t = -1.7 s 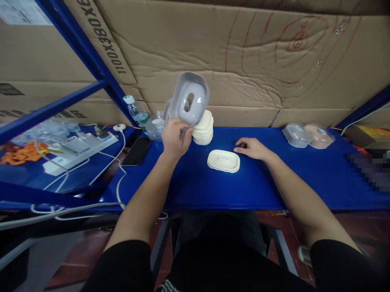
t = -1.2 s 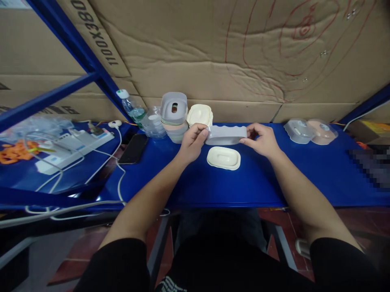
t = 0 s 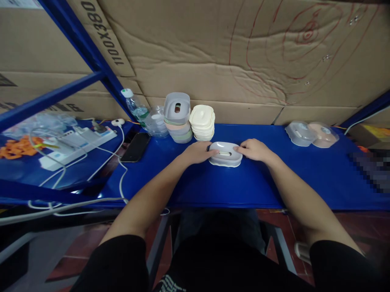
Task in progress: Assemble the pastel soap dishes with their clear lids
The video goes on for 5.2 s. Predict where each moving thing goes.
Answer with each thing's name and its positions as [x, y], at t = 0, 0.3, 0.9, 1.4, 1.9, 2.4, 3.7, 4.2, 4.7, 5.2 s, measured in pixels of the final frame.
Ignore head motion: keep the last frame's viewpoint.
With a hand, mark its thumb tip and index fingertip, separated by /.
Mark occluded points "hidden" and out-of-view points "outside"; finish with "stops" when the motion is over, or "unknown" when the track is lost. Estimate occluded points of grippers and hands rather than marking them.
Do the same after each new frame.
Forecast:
grey soap dish tray: [225, 153] [225, 154] [225, 155] [225, 155] [225, 155] [225, 155] [225, 154] [272, 130] [279, 131] [282, 133]
clear plastic lid: hidden hidden hidden [153, 123] [144, 85] [225, 143] [224, 149] [272, 127] [279, 127] [281, 130]
left hand: [218, 151]/[213, 152] [218, 153]/[210, 154] [157, 111]/[155, 112] [159, 120]/[155, 119] [133, 104]/[144, 110] [211, 127]/[211, 139] [218, 140]/[214, 147] [215, 141]/[212, 138] [210, 136]/[203, 122] [204, 133]/[202, 130]
right hand: [234, 148]/[243, 156] [234, 148]/[243, 155] [232, 149]/[242, 155] [232, 149]/[242, 155] [234, 142]/[241, 147] [233, 144]/[242, 151] [232, 160]/[225, 146] [263, 134]/[268, 124] [263, 136]/[268, 130] [251, 140]/[255, 129]

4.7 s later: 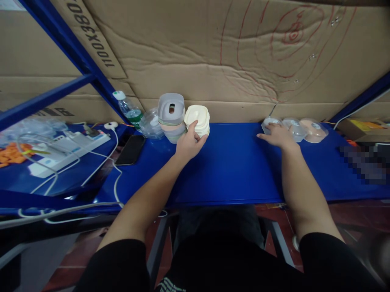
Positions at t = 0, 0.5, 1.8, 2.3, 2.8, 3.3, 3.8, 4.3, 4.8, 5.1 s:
grey soap dish tray: [171, 108] [171, 108] [171, 107] [178, 103] [221, 124] [226, 138] [225, 151] [225, 155] stops
cream soap dish base: [197, 116] [199, 118] [225, 157] [224, 158] [224, 158] [224, 158] [224, 158] [224, 158] hidden hidden
left hand: [205, 136]/[197, 122] [199, 133]/[197, 130] [188, 122]/[178, 112] [183, 120]/[181, 121] [208, 137]/[206, 138] [210, 139]/[209, 130] [211, 148]/[213, 147] [214, 153]/[213, 152] [178, 119]/[177, 117] [155, 123]/[155, 122]
right hand: [257, 134]/[262, 127] [245, 138]/[249, 128] [230, 150]/[239, 153] [230, 150]/[239, 153] [234, 134]/[242, 114] [236, 131]/[240, 138] [230, 145]/[243, 155] [229, 148]/[240, 156] stops

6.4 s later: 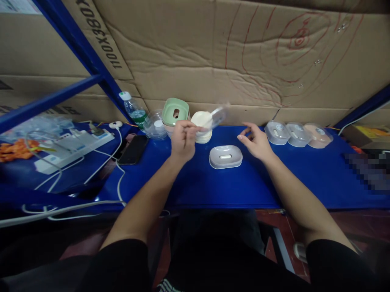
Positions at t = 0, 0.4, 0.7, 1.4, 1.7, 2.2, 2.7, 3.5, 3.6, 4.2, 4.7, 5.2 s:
grey soap dish tray: [225, 157] [225, 157] [225, 157] [224, 157] [223, 156] [225, 155] [226, 153] [247, 138] [251, 135] [256, 132] stops
clear plastic lid: hidden [225, 140] [226, 151] [224, 152] [224, 152] [225, 151] [226, 149] [248, 134] [251, 131] [256, 129] stops
cream soap dish base: [201, 121] [201, 121] [201, 121] [201, 121] [201, 121] [201, 121] [201, 121] [202, 122] [202, 120] [209, 117] [226, 155] [224, 164]
right hand: [236, 136]/[239, 126] [235, 137]/[241, 145] [231, 143]/[242, 156] [229, 143]/[238, 153] [229, 143]/[237, 154] [231, 141]/[239, 151] [226, 147]/[229, 138] [247, 140]/[245, 134] [250, 139]/[248, 132] [254, 136]/[256, 129] [240, 148]/[236, 147] [237, 150]/[234, 145]

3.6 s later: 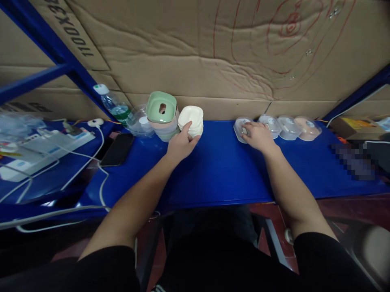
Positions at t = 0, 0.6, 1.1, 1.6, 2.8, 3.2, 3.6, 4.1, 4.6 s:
green soap dish tray: [161, 107] [161, 107] [161, 107] [161, 108] [219, 135] [218, 152] [216, 154] stops
cream soap dish base: [191, 117] [197, 113] [217, 153] [213, 164] [213, 164] [213, 164] [213, 164] hidden hidden
left hand: [198, 138]/[191, 124] [197, 135]/[195, 130] [211, 163]/[206, 157] [171, 119]/[168, 118] [200, 130]/[199, 141] [204, 143]/[206, 149] [203, 145]/[201, 150] [203, 146]/[200, 151] [186, 127]/[185, 125]
right hand: [243, 135]/[241, 128] [246, 132]/[248, 124] [233, 144]/[229, 143] [230, 146]/[227, 141] [229, 132]/[234, 138] [224, 150]/[240, 160] [220, 153]/[236, 162] [220, 146]/[235, 159] [219, 146]/[232, 156]

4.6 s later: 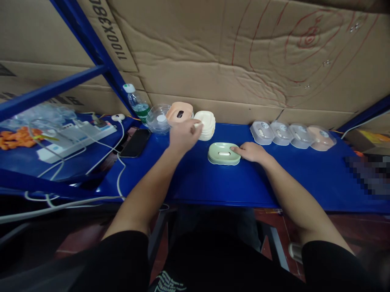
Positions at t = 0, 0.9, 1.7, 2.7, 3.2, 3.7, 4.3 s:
clear plastic lid: [159, 118] [158, 115] [181, 95] [227, 143] [224, 149] [223, 149] [235, 133]
green soap dish tray: [224, 153] [224, 153] [224, 153] [224, 153] [223, 154] [222, 154] [234, 137]
left hand: [199, 126]/[198, 124] [164, 117]/[154, 116] [189, 115]/[167, 92] [217, 139]/[216, 130] [216, 142]/[215, 147] [213, 140]/[210, 148] [215, 140]/[210, 142]
right hand: [229, 147]/[240, 158] [229, 147]/[239, 157] [231, 142]/[240, 145] [239, 130]/[237, 135] [234, 141]/[237, 148] [226, 150]/[226, 140] [230, 147]/[236, 128]

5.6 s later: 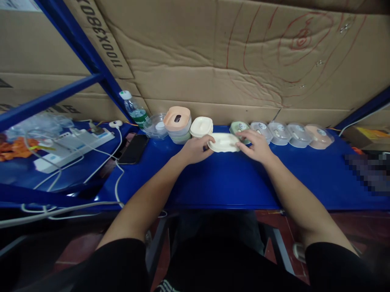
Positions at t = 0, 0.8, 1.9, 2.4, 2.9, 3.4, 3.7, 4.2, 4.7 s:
pink soap dish tray: [177, 118] [177, 118] [186, 109] [224, 147] [224, 156] [224, 156] [221, 152] stops
cream soap dish base: [224, 143] [224, 160] [224, 164] [224, 164] [224, 164] [223, 167] [221, 163] stops
left hand: [211, 151]/[213, 144] [151, 110]/[151, 113] [167, 111]/[170, 127] [215, 136]/[211, 142] [214, 154]/[207, 157] [216, 153]/[213, 149] [215, 152]/[210, 148] [213, 149]/[210, 147] [212, 149]/[210, 147]
right hand: [236, 143]/[233, 136] [224, 159]/[225, 154] [227, 148]/[227, 137] [234, 142]/[245, 151] [229, 148]/[239, 157] [228, 149]/[233, 154] [228, 150]/[231, 149] stops

